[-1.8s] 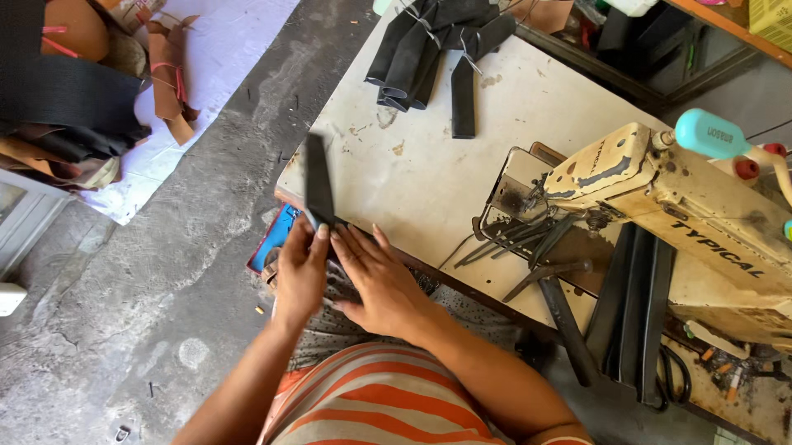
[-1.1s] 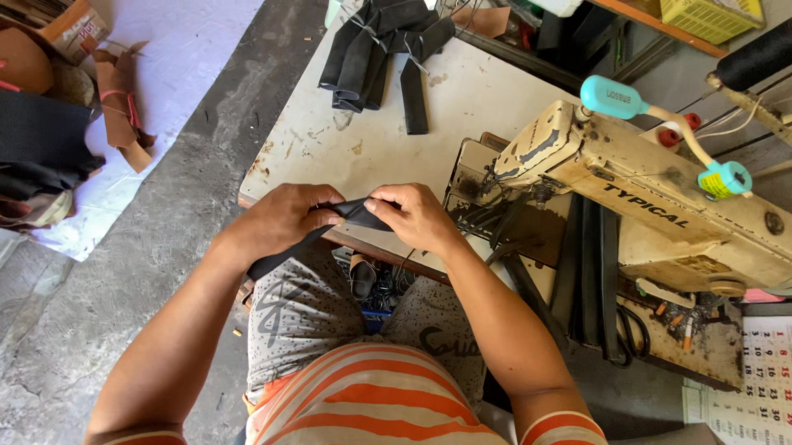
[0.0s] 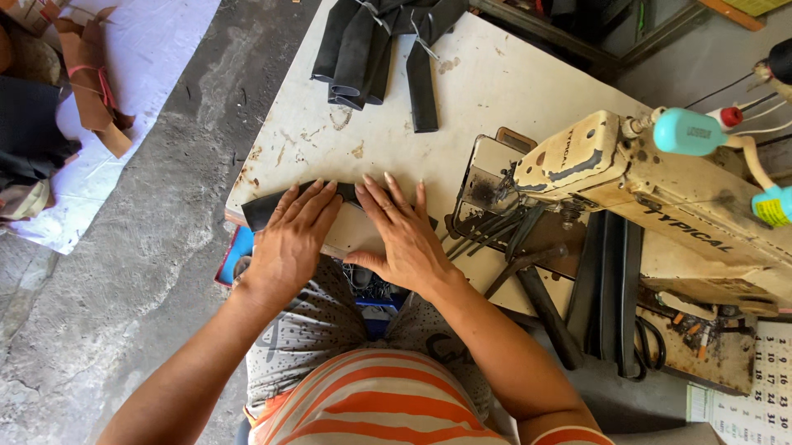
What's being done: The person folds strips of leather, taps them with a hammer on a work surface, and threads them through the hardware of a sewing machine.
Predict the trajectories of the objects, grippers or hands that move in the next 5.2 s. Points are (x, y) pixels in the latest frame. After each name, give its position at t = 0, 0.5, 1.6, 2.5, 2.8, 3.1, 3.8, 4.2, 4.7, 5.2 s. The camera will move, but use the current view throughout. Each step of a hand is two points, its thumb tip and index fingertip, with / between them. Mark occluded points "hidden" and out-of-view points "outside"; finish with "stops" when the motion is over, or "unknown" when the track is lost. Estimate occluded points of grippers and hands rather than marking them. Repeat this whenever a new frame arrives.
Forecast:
black leather strip: (343, 192) (337, 191) (339, 313) (291, 344) (289, 344) (288, 345) (291, 330) (296, 337) (291, 325) (297, 331)
left hand: (329, 220)/(340, 200) (353, 234)/(346, 196) (329, 351)/(343, 349) (290, 343)/(288, 341) (289, 347)/(288, 339) (291, 348)/(289, 341) (278, 331)/(284, 332) (277, 336)/(283, 339) (277, 337)/(281, 326) (284, 336)/(303, 310)
right hand: (340, 264)/(356, 184) (357, 195)/(355, 173) (385, 322)/(385, 277) (359, 341)/(354, 339) (359, 335)/(354, 335) (358, 341)/(347, 342) (349, 367)/(327, 334) (343, 347)/(334, 318) (339, 345)/(335, 313) (341, 331)/(342, 311)

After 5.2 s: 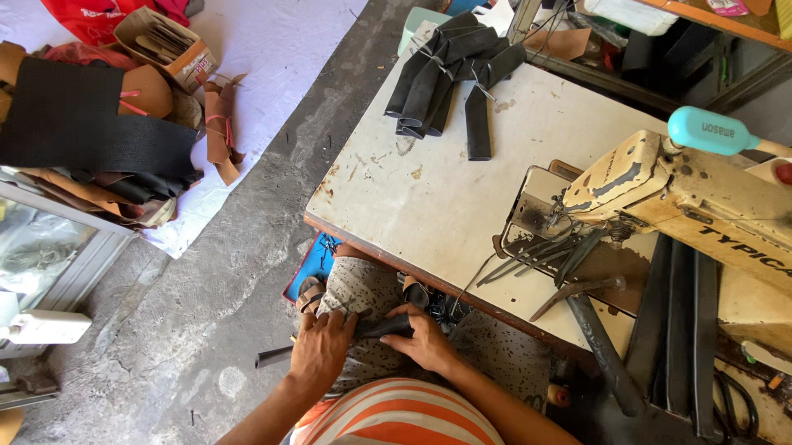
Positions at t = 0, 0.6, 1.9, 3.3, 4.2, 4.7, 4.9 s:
black leather strip: (346, 331) (350, 336) (354, 335) (373, 287) stops
left hand: (335, 335)/(354, 314) (337, 338)/(353, 315) (335, 336)/(347, 325) (380, 294)/(384, 281) (363, 284)/(366, 267) (362, 279)/(364, 265) (359, 270)/(362, 258)
right hand: (385, 338)/(388, 319) (383, 344)/(387, 329) (394, 345)/(392, 335) (366, 310)/(378, 285) (390, 312)/(391, 300) (391, 312)/(390, 307) (389, 314)/(393, 307)

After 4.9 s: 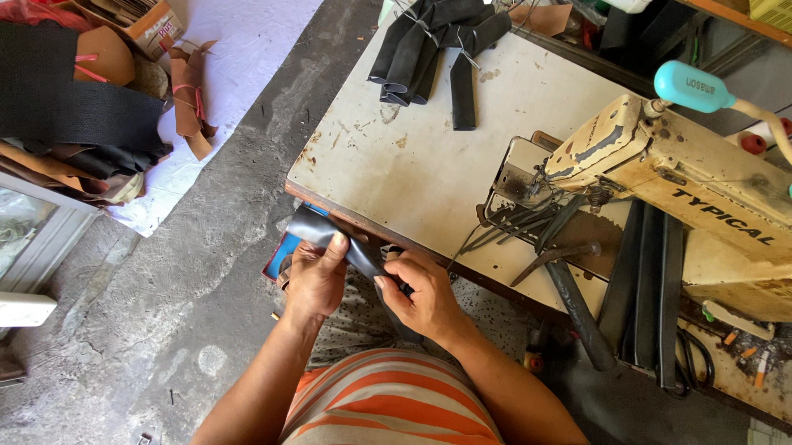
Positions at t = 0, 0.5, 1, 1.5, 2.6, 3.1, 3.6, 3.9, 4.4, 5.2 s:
black leather strip: (363, 258) (379, 261) (377, 258) (379, 265) (365, 252) (369, 264) (363, 267) (374, 261) (381, 228) (401, 222)
left hand: (346, 238)/(348, 227) (349, 249)/(348, 233) (388, 269)/(388, 263) (389, 279)/(383, 275) (370, 263)/(376, 259) (338, 233)/(342, 222) (345, 241)/(350, 230) (353, 237)/(362, 223) (380, 233)/(385, 241) (397, 220)/(391, 219)
right hand: (377, 280)/(380, 273) (385, 275)/(388, 272) (388, 254)/(399, 239) (385, 245)/(382, 239) (392, 246)/(390, 243) (375, 276)/(377, 264) (369, 282)/(374, 272) (380, 275)/(376, 274) (394, 258)/(380, 266) (417, 217)/(414, 224)

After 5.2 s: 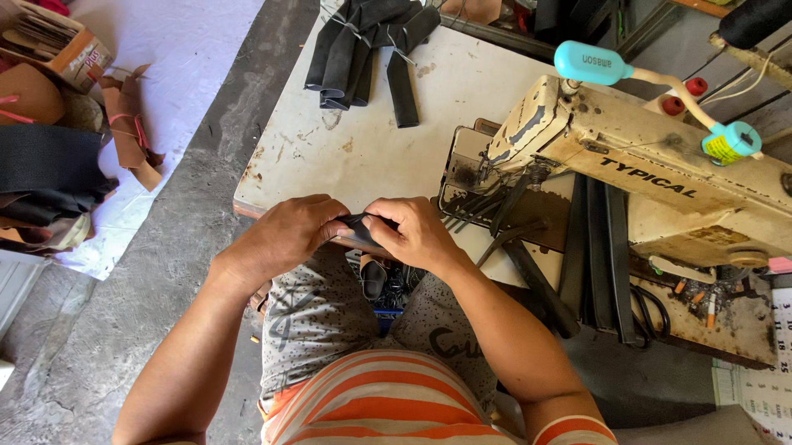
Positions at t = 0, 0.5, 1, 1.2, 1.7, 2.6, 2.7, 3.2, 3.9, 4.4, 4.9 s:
black leather strip: (353, 225) (350, 188) (352, 186) (353, 186) (353, 185) (343, 187) (346, 188) (343, 185) (360, 173) (314, 204) (325, 205)
left hand: (348, 224)/(343, 223) (342, 184)/(343, 183) (340, 182)/(341, 183) (335, 182)/(336, 189) (338, 180)/(334, 184) (334, 206)/(346, 184) (324, 208)/(338, 190) (334, 192)/(334, 172) (344, 199)/(325, 193) (325, 192)/(327, 197) (340, 204)/(334, 211)
right hand: (368, 218)/(366, 225) (364, 194)/(373, 170) (363, 224)/(362, 185) (359, 227)/(361, 185) (355, 231)/(358, 184) (347, 231)/(356, 177) (344, 230)/(355, 179) (358, 212)/(359, 173) (363, 185)/(363, 180) (340, 249)/(335, 209) (353, 245)/(355, 227)

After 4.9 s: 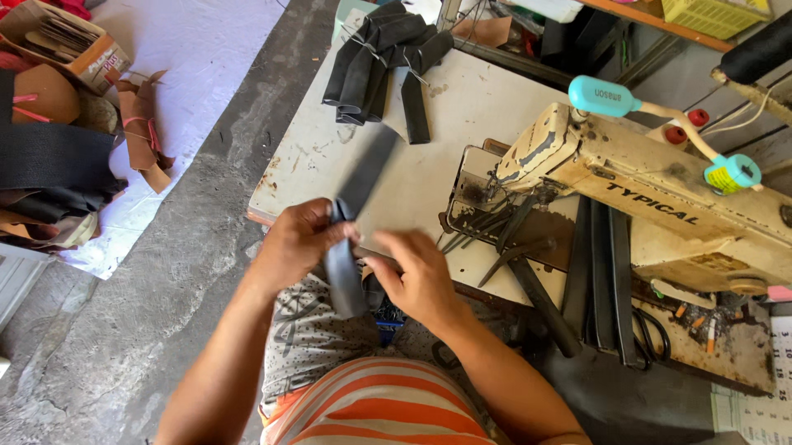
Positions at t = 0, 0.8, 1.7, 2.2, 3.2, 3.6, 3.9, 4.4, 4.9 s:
black leather strip: (342, 216) (365, 251) (365, 240) (360, 240) (362, 253) (364, 266) (365, 256) (366, 262) (363, 253)
left hand: (356, 217)/(349, 223) (360, 263)/(358, 249) (363, 251)/(354, 232) (375, 250)/(372, 228) (361, 256)/(353, 233) (359, 259)/(356, 258) (364, 264)/(357, 256) (355, 262)/(360, 267) (360, 261)/(356, 259)
right hand: (365, 256)/(368, 239) (383, 251)/(366, 247) (395, 253)/(388, 242) (386, 250)/(374, 247) (373, 263)/(376, 245) (375, 268)/(374, 251) stops

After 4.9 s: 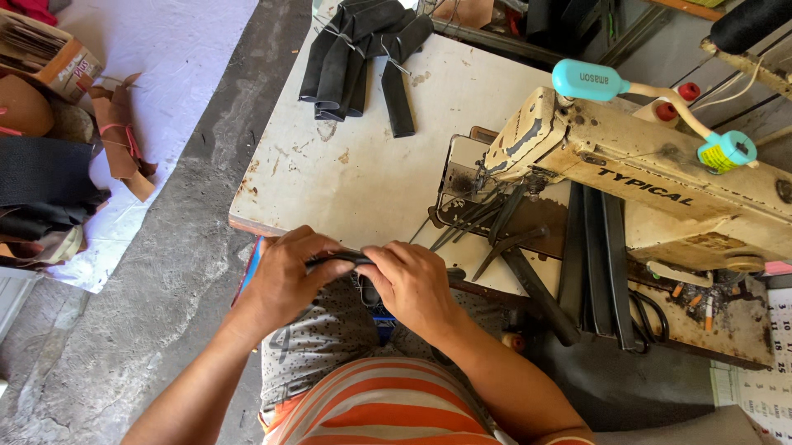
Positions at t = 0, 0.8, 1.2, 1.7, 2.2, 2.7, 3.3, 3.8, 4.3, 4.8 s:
black leather strip: (349, 257) (348, 246) (341, 239) (344, 245) (381, 283) (329, 262) (342, 255) (328, 243) (333, 249) (339, 253)
left hand: (346, 265)/(343, 263) (325, 253)/(320, 242) (303, 245)/(299, 231) (300, 240)/(298, 237) (360, 262)/(389, 236) (348, 272)/(338, 257) (345, 273)/(346, 258) (312, 249)/(313, 243) (304, 252)/(305, 249) (307, 256)/(316, 246)
right hand: (358, 269)/(362, 255) (378, 247)/(379, 245) (395, 244)/(389, 235) (394, 249)/(393, 237) (373, 263)/(370, 270) (362, 262)/(378, 205) (363, 249)/(354, 241) (402, 237)/(398, 208) (407, 255)/(398, 245) (406, 253)/(394, 242)

